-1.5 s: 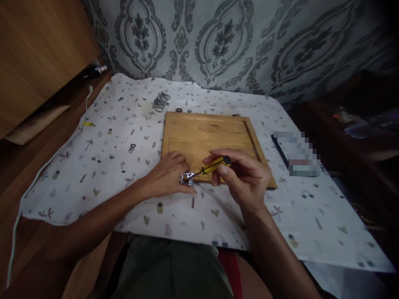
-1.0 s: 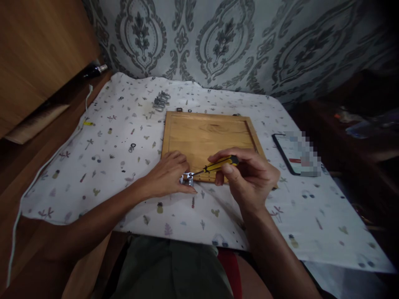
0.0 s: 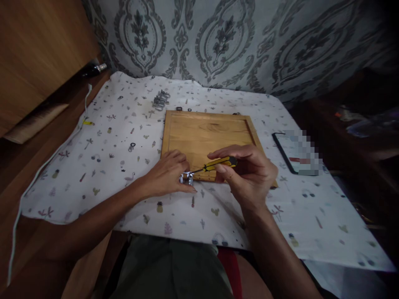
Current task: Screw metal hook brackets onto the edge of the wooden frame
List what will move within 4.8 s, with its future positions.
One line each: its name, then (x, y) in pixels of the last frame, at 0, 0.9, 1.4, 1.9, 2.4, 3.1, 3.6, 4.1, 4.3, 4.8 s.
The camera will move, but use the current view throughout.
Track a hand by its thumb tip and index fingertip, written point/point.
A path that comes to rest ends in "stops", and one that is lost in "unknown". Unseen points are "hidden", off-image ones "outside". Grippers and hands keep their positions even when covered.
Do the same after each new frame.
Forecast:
yellow and black screwdriver: (214, 165) (213, 166) (213, 165) (212, 165) (212, 166) (226, 163) (219, 166) (215, 167) stops
right hand: (211, 162)/(217, 158) (209, 164)/(219, 159) (207, 165)/(224, 161) (212, 163)/(209, 153) (208, 164)/(211, 160) (232, 159)/(237, 153) (221, 160)/(222, 158) (210, 163)/(215, 160) (213, 164)/(216, 149) (213, 166)/(219, 153)

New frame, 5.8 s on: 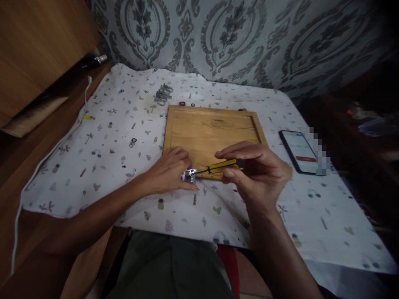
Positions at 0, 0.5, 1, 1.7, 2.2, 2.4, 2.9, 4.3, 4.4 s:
right hand: (215, 168)/(223, 158) (217, 166)/(226, 162) (226, 162)/(230, 157) (219, 163)/(220, 151) (212, 168)/(223, 162) (212, 168)/(222, 161) (233, 157)/(236, 151) (222, 154)/(226, 149) (224, 150)/(229, 146)

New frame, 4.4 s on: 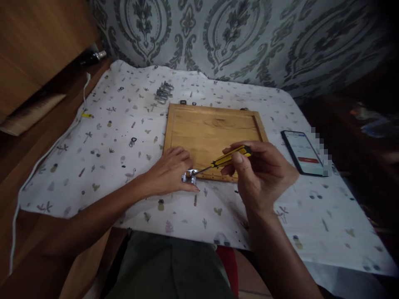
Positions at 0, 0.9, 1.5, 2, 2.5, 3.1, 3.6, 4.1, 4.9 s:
yellow and black screwdriver: (224, 161) (221, 166) (220, 167) (221, 168) (225, 164) (224, 168) (222, 168) (221, 171) (226, 165)
right hand: (227, 152)/(232, 148) (219, 165)/(222, 157) (217, 166)/(221, 160) (218, 167)/(226, 163) (230, 162)/(234, 157) (226, 165)/(230, 160) (222, 168)/(228, 156) (216, 172)/(223, 164) (230, 162)/(235, 157)

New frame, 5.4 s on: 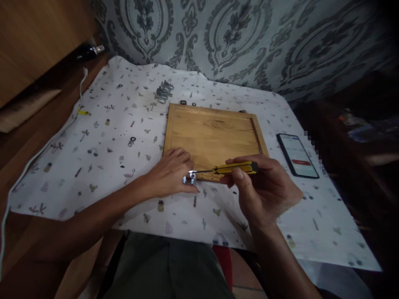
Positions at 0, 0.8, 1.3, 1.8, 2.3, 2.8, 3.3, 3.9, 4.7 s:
right hand: (228, 166)/(232, 163) (221, 163)/(229, 162) (226, 164)/(226, 155) (226, 163)/(223, 149) (229, 164)/(229, 144) (219, 165)/(222, 161) (219, 164)/(223, 162) (237, 159)/(240, 158) (224, 161)/(228, 159)

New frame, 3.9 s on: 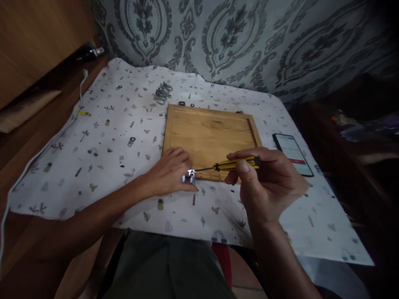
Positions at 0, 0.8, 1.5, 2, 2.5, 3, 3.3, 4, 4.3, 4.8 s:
yellow and black screwdriver: (227, 165) (220, 165) (218, 165) (217, 164) (224, 165) (220, 164) (216, 164) stops
right hand: (234, 157)/(236, 156) (221, 159)/(225, 157) (215, 160)/(220, 159) (216, 160)/(223, 159) (234, 157)/(235, 157) (227, 156)/(228, 157) (214, 159)/(215, 155) (218, 157)/(216, 152) stops

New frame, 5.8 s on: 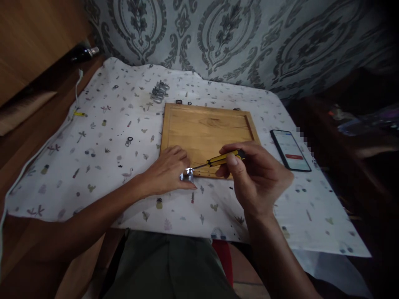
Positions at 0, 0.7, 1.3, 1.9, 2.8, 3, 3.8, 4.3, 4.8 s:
right hand: (223, 153)/(220, 150) (217, 159)/(213, 153) (219, 154)/(218, 151) (224, 151)/(224, 150) (215, 156)/(215, 151) (215, 156)/(215, 150) (209, 156)/(212, 151) (209, 155)/(216, 152) (226, 149)/(232, 148)

